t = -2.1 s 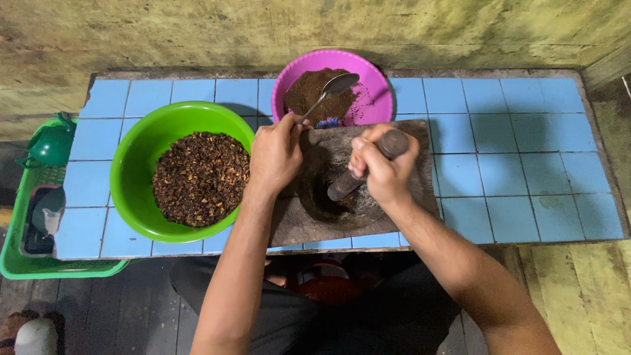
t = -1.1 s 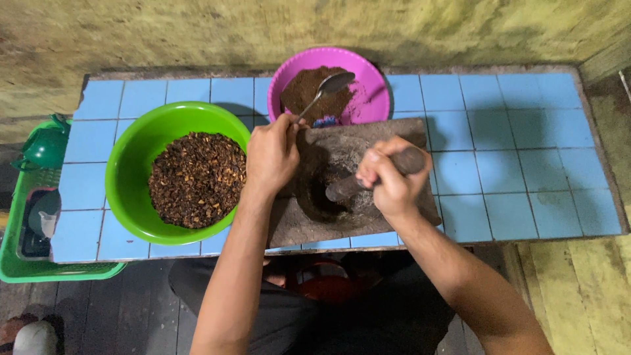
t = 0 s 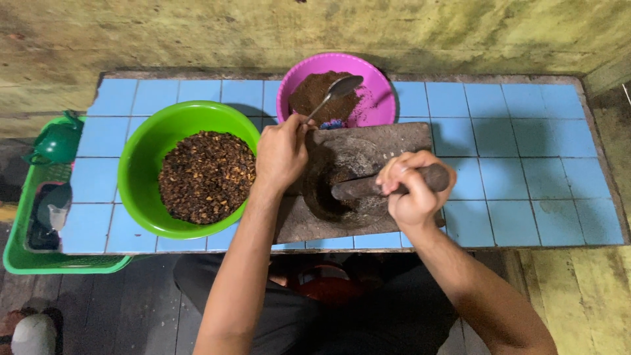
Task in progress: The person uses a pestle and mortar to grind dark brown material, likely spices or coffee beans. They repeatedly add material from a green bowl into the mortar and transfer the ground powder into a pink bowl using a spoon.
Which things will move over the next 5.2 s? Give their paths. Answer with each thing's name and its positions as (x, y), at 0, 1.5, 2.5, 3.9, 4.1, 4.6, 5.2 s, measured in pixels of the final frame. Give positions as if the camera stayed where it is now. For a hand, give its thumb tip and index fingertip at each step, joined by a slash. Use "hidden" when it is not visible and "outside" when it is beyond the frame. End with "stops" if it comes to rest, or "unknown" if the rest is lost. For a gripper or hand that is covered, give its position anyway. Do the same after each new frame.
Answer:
long dark pestle: (385, 184) (372, 181) (378, 204) (408, 187) (442, 168) (379, 184) (412, 197)
right hand: (397, 168)/(402, 179) (373, 167)/(378, 182) (370, 214)/(381, 229) (429, 171)/(427, 187) (488, 157)/(489, 168) (377, 167)/(382, 181) (413, 198)/(417, 214)

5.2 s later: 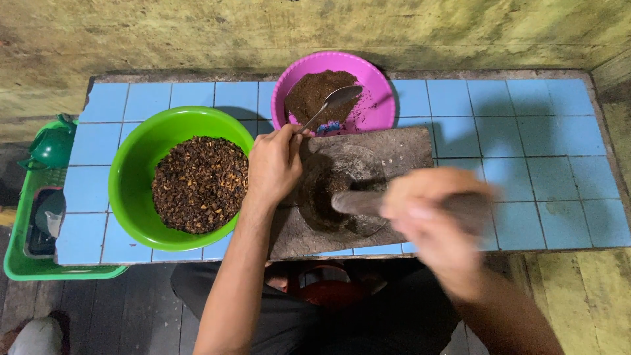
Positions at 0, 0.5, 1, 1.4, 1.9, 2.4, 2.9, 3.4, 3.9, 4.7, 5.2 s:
long dark pestle: (402, 207) (380, 209) (396, 199) (377, 201) (437, 190) (381, 193) (416, 190) (378, 204) (371, 220) (433, 159) (384, 189)
right hand: (403, 208)/(407, 226) (384, 197)/(388, 215) (421, 192)/(424, 203) (376, 188)/(383, 205) (471, 175)/(476, 189) (389, 172)/(395, 189) (445, 177)/(451, 185) (381, 193)/(386, 210) (377, 227)/(385, 239) (486, 140)/(485, 146) (395, 174)/(401, 185)

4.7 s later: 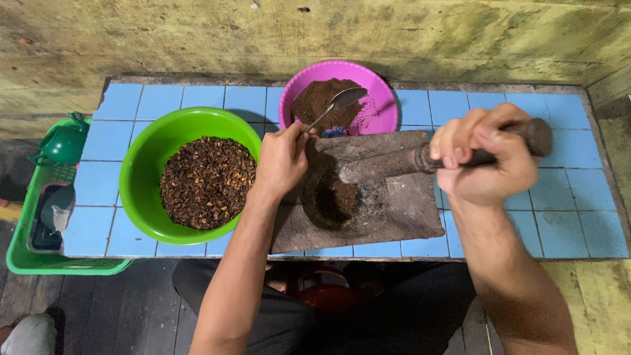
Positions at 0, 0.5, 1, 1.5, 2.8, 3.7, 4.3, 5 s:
long dark pestle: (434, 158) (387, 188) (405, 183) (376, 197) (390, 200) (395, 174) (407, 180) (426, 207)
metal spoon: (332, 106) (332, 106) (336, 107) (334, 108) (336, 110) (334, 110) (337, 104) (319, 100)
right hand: (483, 140)/(482, 147) (397, 173)/(403, 184) (408, 170)/(412, 175) (380, 176)/(374, 191) (410, 175)/(404, 201) (428, 157)/(405, 169) (441, 167)/(422, 177) (474, 194)/(466, 207)

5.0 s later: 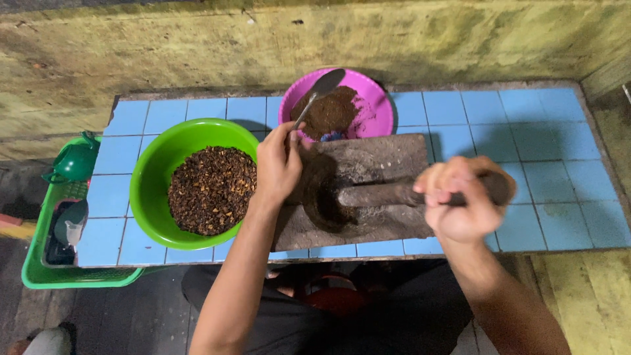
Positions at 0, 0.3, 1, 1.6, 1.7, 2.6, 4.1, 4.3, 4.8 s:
long dark pestle: (416, 193) (442, 189) (437, 173) (444, 173) (443, 174) (395, 197) (427, 199) (377, 198) (382, 210)
metal spoon: (313, 99) (324, 168) (319, 192) (322, 191) (325, 187) (319, 110) stops
left hand: (292, 131)/(305, 126) (296, 196)/(294, 191) (292, 209)/(289, 206) (299, 209)/(300, 211) (303, 204)/(305, 204) (299, 143)/(309, 140) stops
right hand: (460, 178)/(453, 191) (525, 167)/(511, 187) (522, 137)/(511, 152) (527, 139)/(516, 156) (525, 140)/(516, 157) (421, 171)/(424, 186) (480, 197)/(477, 201) (383, 178)/(392, 198) (395, 196)/(389, 202)

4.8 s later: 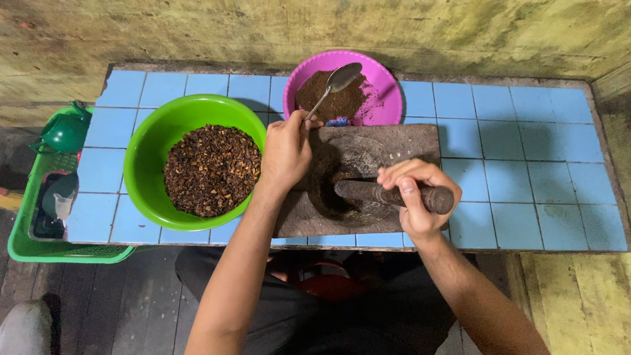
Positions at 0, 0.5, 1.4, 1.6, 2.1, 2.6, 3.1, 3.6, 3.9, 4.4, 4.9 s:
long dark pestle: (388, 194) (414, 201) (423, 193) (388, 184) (400, 182) (386, 185) (383, 190) (418, 194) (389, 185) (394, 189) (392, 193)
right hand: (402, 180)/(395, 187) (446, 193)/(440, 212) (476, 182)/(466, 207) (399, 165)/(400, 191) (427, 162)/(424, 181) (396, 164)/(399, 188) (378, 182)/(392, 148) (459, 179)/(456, 188) (397, 162)/(395, 188) (408, 166)/(406, 191) (401, 175)/(400, 195)

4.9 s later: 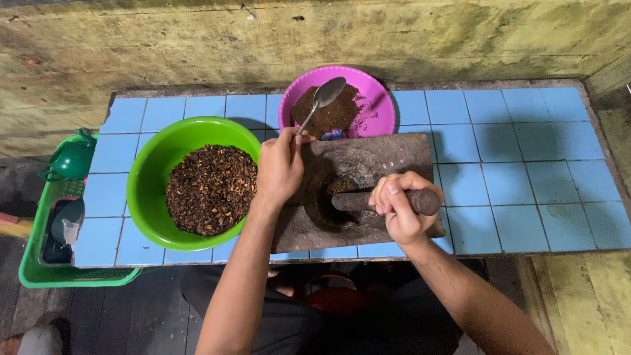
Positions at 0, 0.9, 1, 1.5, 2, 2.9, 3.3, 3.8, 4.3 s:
long dark pestle: (381, 202) (378, 192) (380, 197) (373, 193) (408, 182) (435, 170) (373, 183) (397, 186) (374, 186)
right hand: (388, 185)/(389, 204) (384, 169)/(387, 190) (391, 177)/(392, 197) (380, 174)/(380, 188) (438, 164)/(433, 180) (475, 149)/(472, 159) (367, 173)/(379, 180) (409, 157)/(408, 183) (372, 158)/(378, 186)

